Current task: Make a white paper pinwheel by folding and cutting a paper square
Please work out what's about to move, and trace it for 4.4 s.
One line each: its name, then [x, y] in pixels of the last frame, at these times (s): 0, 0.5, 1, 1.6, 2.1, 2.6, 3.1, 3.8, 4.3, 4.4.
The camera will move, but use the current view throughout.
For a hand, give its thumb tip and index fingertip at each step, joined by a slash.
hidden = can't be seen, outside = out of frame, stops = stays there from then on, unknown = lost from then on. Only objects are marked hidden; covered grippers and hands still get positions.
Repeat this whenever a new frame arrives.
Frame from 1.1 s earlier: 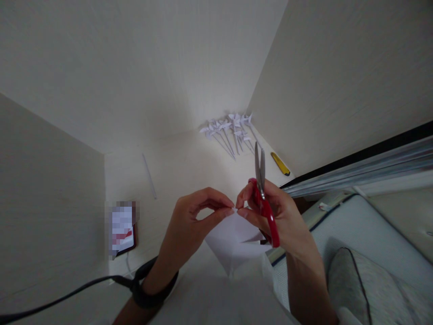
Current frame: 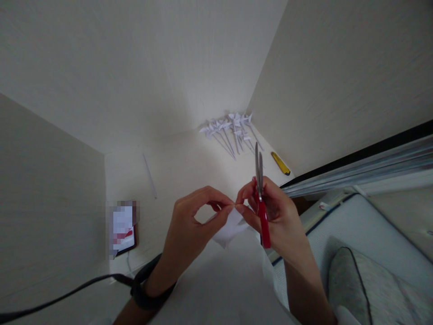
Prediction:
red-handled scissors: [261, 198] [262, 197] [263, 192] [270, 179] [274, 186] [280, 189] [281, 190] [267, 194] [244, 205] [243, 205]
white paper square: [229, 226] [230, 226] [230, 214] [251, 242] [242, 229] [242, 234] [242, 242] [244, 230] [237, 243] [235, 241]
left hand: [227, 205]/[233, 210] [227, 204]/[231, 208] [225, 201]/[229, 205] [236, 217]/[235, 222] [234, 212]/[235, 218] [232, 215]/[238, 219] [238, 217]/[236, 221] [235, 211]/[235, 216] [235, 207]/[234, 210] [234, 208]/[232, 210]
right hand: [234, 208]/[245, 202] [235, 205]/[246, 202] [236, 204]/[248, 201] [245, 204]/[254, 199] [234, 225]/[252, 201] [232, 221]/[255, 203] [236, 217]/[255, 204] [250, 220]/[255, 203] [229, 220]/[247, 211] [232, 218]/[248, 211]

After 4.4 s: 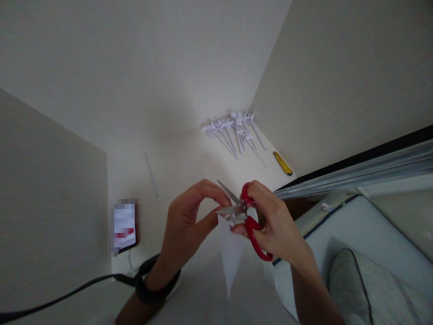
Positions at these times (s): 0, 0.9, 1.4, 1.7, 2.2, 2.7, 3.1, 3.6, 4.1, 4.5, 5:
red-handled scissors: [242, 208] [243, 211] [269, 198] [274, 196] [258, 199] [254, 198] [254, 197] [253, 197] [251, 198] [252, 197] [255, 194]
white paper square: [231, 246] [224, 241] [230, 242] [228, 219] [230, 214] [231, 218] [230, 219] [231, 217] [231, 217] [232, 217] [233, 220]
left hand: [231, 211]/[229, 213] [229, 208]/[230, 211] [227, 207]/[224, 204] [225, 204]/[230, 199] [229, 204]/[233, 203] [230, 203]/[236, 204] [229, 204]/[236, 206] [230, 201]/[236, 206] [231, 201]/[236, 207] [232, 201]/[237, 208] [233, 205]/[237, 210]
right hand: [230, 220]/[247, 214] [229, 225]/[252, 222] [257, 220]/[255, 212] [249, 221]/[259, 210] [235, 208]/[249, 203] [235, 205]/[246, 202] [235, 206]/[245, 201] [236, 207]/[243, 202] [237, 209]/[244, 202] [237, 207]/[244, 200] [236, 203]/[241, 199]

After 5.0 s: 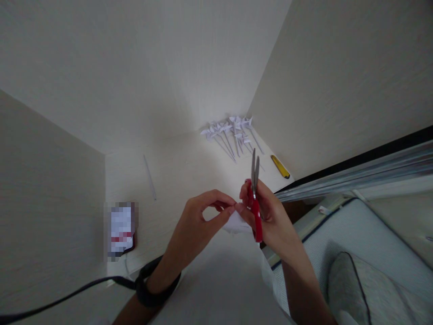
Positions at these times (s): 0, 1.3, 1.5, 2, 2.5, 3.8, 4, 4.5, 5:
red-handled scissors: [255, 196] [280, 185] [282, 187] [277, 194] [263, 202] [268, 202] stops
white paper square: [234, 221] [226, 208] [228, 208] [230, 206] [238, 207] [240, 221] stops
left hand: [233, 207]/[237, 211] [212, 191]/[209, 182] [214, 195]/[212, 184] [206, 193]/[208, 183] [232, 207]/[237, 210] [241, 211]/[244, 223] [240, 211]/[244, 223] [243, 214]/[244, 225] [240, 213]/[240, 225]
right hand: [236, 205]/[242, 201] [251, 196]/[261, 191] [252, 196]/[262, 191] [252, 199]/[258, 198] [245, 205]/[249, 207] [240, 210]/[250, 207] stops

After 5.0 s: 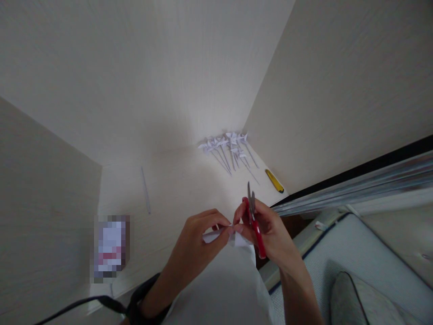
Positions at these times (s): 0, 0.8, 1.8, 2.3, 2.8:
red-handled scissors: [254, 218] [253, 218] [256, 220] [261, 209] [261, 209]
white paper square: [229, 236] [229, 233] [231, 224] [230, 249] [238, 254]
left hand: [231, 227]/[231, 239] [228, 222]/[231, 230] [222, 217]/[228, 222] [234, 225]/[227, 226] [238, 226]/[227, 223]

